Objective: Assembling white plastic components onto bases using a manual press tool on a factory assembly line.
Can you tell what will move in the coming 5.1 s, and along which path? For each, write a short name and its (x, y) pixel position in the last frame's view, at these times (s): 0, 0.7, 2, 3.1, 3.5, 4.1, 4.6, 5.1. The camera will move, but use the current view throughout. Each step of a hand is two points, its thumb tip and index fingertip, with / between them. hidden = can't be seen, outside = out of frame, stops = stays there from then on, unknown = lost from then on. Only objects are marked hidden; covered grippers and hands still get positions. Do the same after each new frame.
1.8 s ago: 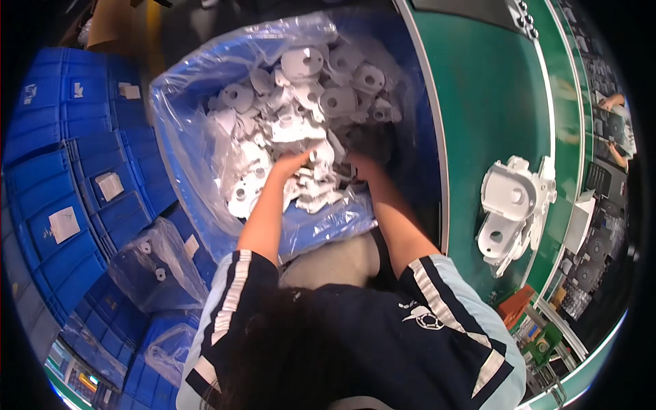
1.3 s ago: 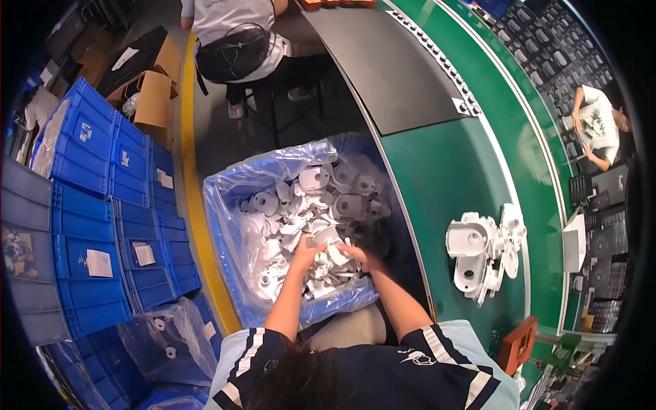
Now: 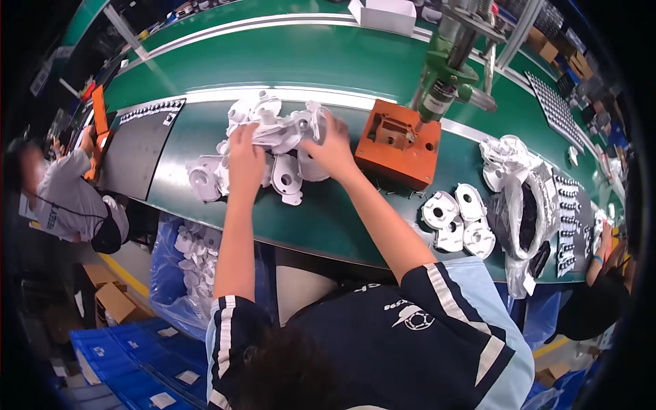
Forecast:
white plastic housing with tube: hidden (254, 112) (395, 186) (395, 129) (398, 132) (399, 134) stops
white plastic base plate: (469, 202) (468, 199) (407, 197) hidden hidden hidden hidden hidden
small black cap: hidden hidden hidden hidden (513, 173) (412, 137) stops
left hand: (254, 142)/(254, 124) (230, 120)/(229, 103) (373, 163)/(381, 154) (383, 137)/(396, 128) (381, 143)/(387, 138) (391, 167)/(390, 144) (408, 177)/(404, 146) (396, 170)/(393, 141)
right hand: (301, 143)/(328, 111) (467, 199)/(484, 190) (390, 217)/(399, 186) (524, 210)/(524, 212) (516, 179)/(518, 172) (414, 139)/(415, 133) (423, 141)/(423, 136) (414, 193)/(412, 185)

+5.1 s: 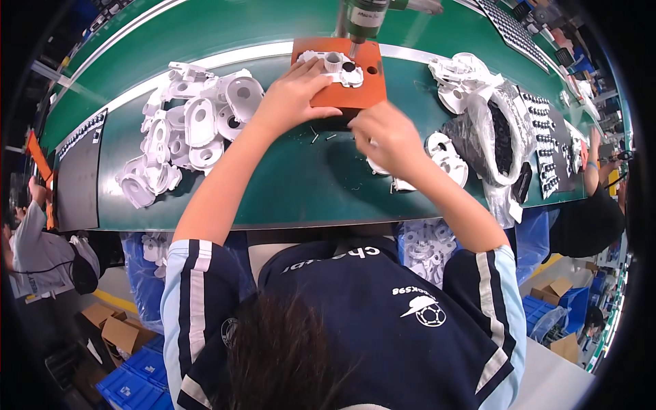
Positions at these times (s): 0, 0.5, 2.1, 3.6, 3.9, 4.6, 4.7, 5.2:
white plastic housing with tube: (334, 68) (336, 62) (325, 51) (323, 57) (342, 37) (336, 10) stops
white plastic housing with tube: hidden hidden hidden hidden (258, 105) (257, 100) (256, 106) (313, 118)
white plastic base plate: (377, 162) (377, 162) (377, 162) (377, 162) (377, 162) (383, 145) (387, 141) (351, 102)
small black cap: (348, 67) (348, 67) (349, 67) (339, 69) (336, 42) hidden hidden hidden
small metal pin: (331, 136) (334, 141) (351, 61) hidden hidden hidden hidden hidden
left hand: (334, 110)/(323, 78) (338, 109)/(327, 78) (341, 109)/(331, 78) (338, 85)/(320, 52) (321, 48)/(313, 28) (251, 95)/(231, 84) (248, 99)/(229, 86) (305, 125)/(299, 104)
right hand: (360, 132)/(355, 123) (341, 145)/(340, 140) (351, 79)/(354, 61) (529, 170)/(493, 139) unknown

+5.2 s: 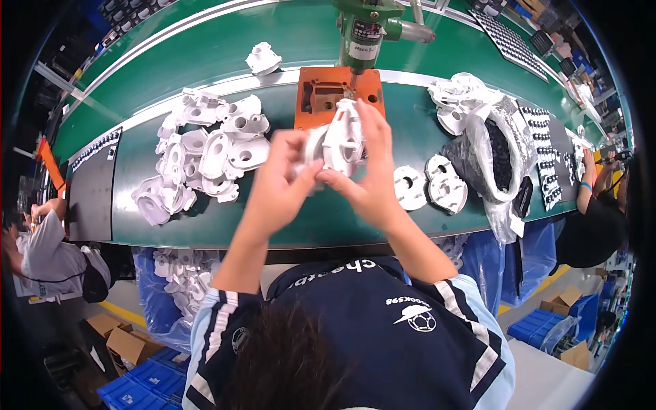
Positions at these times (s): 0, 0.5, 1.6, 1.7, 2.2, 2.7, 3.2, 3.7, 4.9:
white plastic housing with tube: (316, 150) (352, 167) (340, 131) (330, 115) (341, 96) stops
white plastic base plate: (345, 138) (368, 182) hidden hidden hidden hidden hidden hidden hidden
small black cap: hidden hidden hidden hidden hidden (362, 87) (351, 93) stops
left hand: (308, 156)/(303, 137) (352, 205)/(360, 178) (322, 152)/(336, 137) (311, 130)/(323, 118) (333, 112)/(335, 103) (347, 137)/(337, 105) unknown
right hand: (324, 174)/(365, 104) (384, 152)/(337, 139) (421, 180)/(400, 167) (473, 153)/(471, 145) (494, 153)/(496, 152) (373, 89)/(373, 83) (359, 93)/(359, 88) (355, 98)/(356, 91) (387, 161)/(387, 158)

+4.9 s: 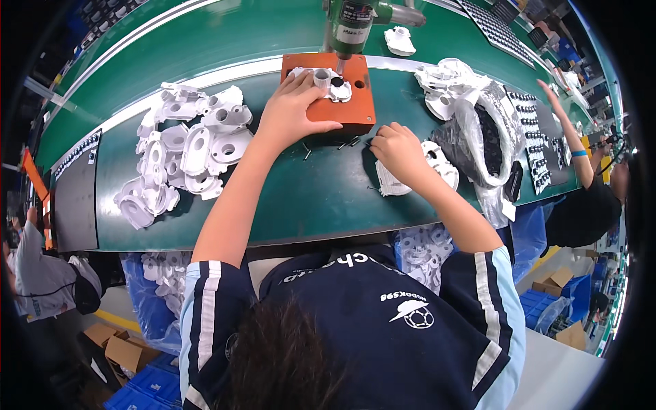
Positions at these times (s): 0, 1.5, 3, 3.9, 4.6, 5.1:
white plastic housing with tube: (324, 83) (325, 81) (338, 81) (256, 34) (392, 35) (392, 35)
white plastic base plate: hidden hidden hidden (236, 149) (226, 144) (288, 147)
small metal pin: (370, 142) (349, 77) hidden hidden hidden hidden
left hand: (335, 124)/(321, 92) (338, 124)/(324, 92) (335, 83)/(335, 61) (255, 37)/(236, 20) (225, 158)/(229, 144) (278, 160)/(268, 146)
right hand: (376, 148)/(376, 144) (343, 71)/(347, 77) unknown

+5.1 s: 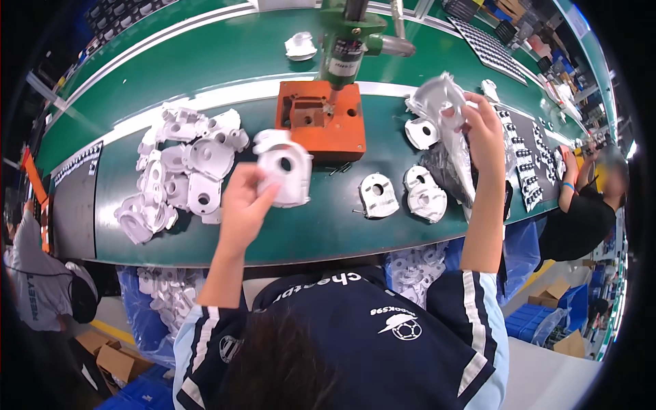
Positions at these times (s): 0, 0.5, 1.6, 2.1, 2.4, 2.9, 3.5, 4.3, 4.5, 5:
white plastic base plate: (284, 170) (329, 198) hidden hidden hidden hidden hidden hidden hidden hidden
white plastic housing with tube: (439, 102) (340, 186) (311, 115) (332, 104) (326, 108) (320, 110) stops
white plastic base plate: (378, 196) hidden (385, 200) (402, 199) (391, 205) stops
small black cap: hidden hidden hidden hidden hidden (455, 116) (333, 106) stops
small metal pin: hidden hidden hidden hidden hidden hidden hidden (350, 188) (367, 116) (336, 101)
left hand: (273, 184)/(264, 170) (308, 194)/(317, 178) (297, 131)/(298, 124) (323, 118)/(320, 112) (318, 124)/(316, 119) (325, 143)/(316, 122) stops
right hand: (463, 105)/(456, 97) (355, 153)/(349, 158) (375, 195)/(374, 186) (363, 204)/(364, 193) (480, 157)/(484, 147) (457, 121)/(454, 114) (338, 106)/(349, 94) (360, 192)/(360, 185) (367, 116)/(369, 110) (336, 103)/(339, 99)

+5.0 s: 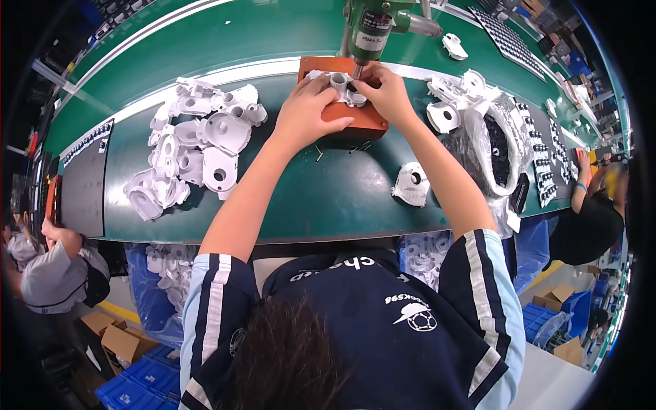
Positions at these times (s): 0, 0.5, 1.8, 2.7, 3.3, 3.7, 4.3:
white plastic housing with tube: (340, 87) (339, 86) (340, 86) (340, 86) (341, 86) (324, 91) (325, 68)
metal press lever: hidden outside outside outside outside (439, 71) (425, 6)
left hand: (346, 119)/(333, 96) (349, 120)/(337, 95) (354, 114)/(346, 78) (365, 118)/(349, 84) (357, 117)/(339, 82) (346, 117)/(325, 80) (318, 71)/(321, 51)
right hand: (356, 82)/(358, 78) (434, 30)/(426, 24) outside outside outside (479, 162)/(498, 150) outside

